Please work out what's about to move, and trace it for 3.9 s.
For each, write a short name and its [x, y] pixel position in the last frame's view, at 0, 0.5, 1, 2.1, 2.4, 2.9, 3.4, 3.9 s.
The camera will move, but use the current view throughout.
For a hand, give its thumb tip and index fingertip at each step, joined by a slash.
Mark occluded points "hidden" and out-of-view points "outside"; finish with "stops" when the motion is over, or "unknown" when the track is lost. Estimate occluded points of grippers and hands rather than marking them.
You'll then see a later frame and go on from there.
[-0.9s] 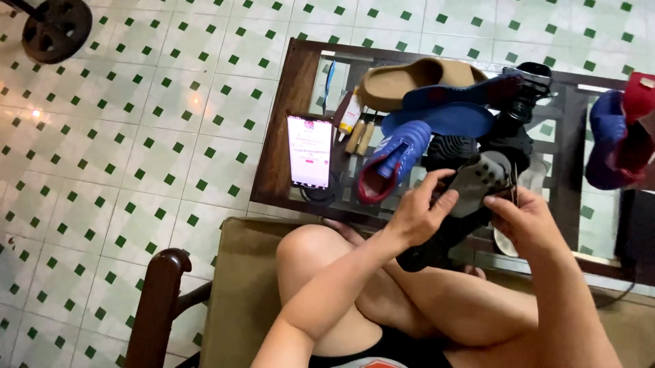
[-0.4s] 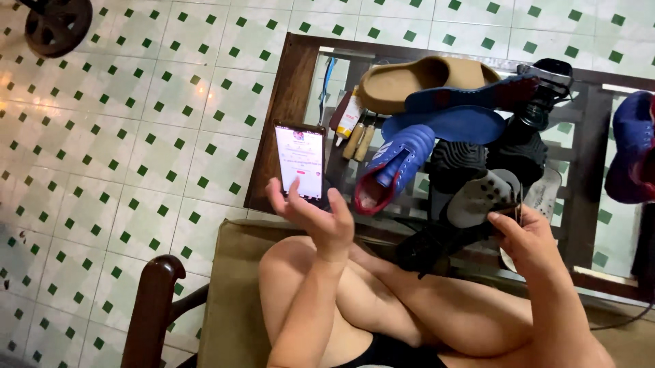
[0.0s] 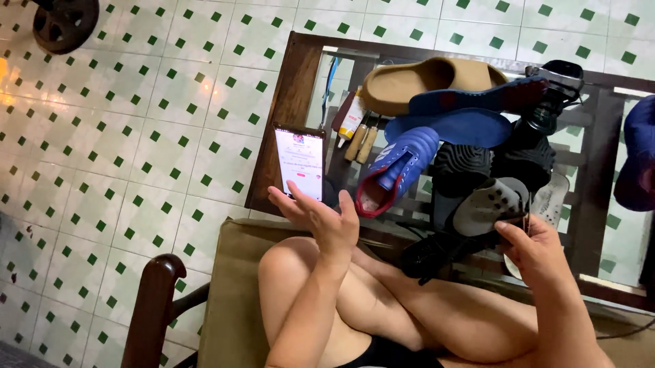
gray perforated insole: [487, 208] [484, 208] [480, 204] [470, 199] [462, 194] [448, 196] [458, 215] [450, 207]
thin metal tool: [527, 217] [522, 216] [516, 213] [502, 213] [489, 208] [489, 209] [494, 225] [500, 225]
left hand: [342, 195]/[287, 182] [400, 227]/[388, 202] [447, 225]/[444, 196] [453, 219]/[439, 195] [445, 214]/[434, 207] [439, 209]/[438, 205] [448, 232]/[467, 245] [442, 216]/[458, 225]
right hand: [500, 223]/[506, 228] [496, 224]/[501, 228] [489, 220]/[489, 219] [479, 218]/[479, 219] [469, 212]/[468, 216] [474, 210]/[471, 205] [503, 242]/[508, 240] [512, 239]/[509, 232]

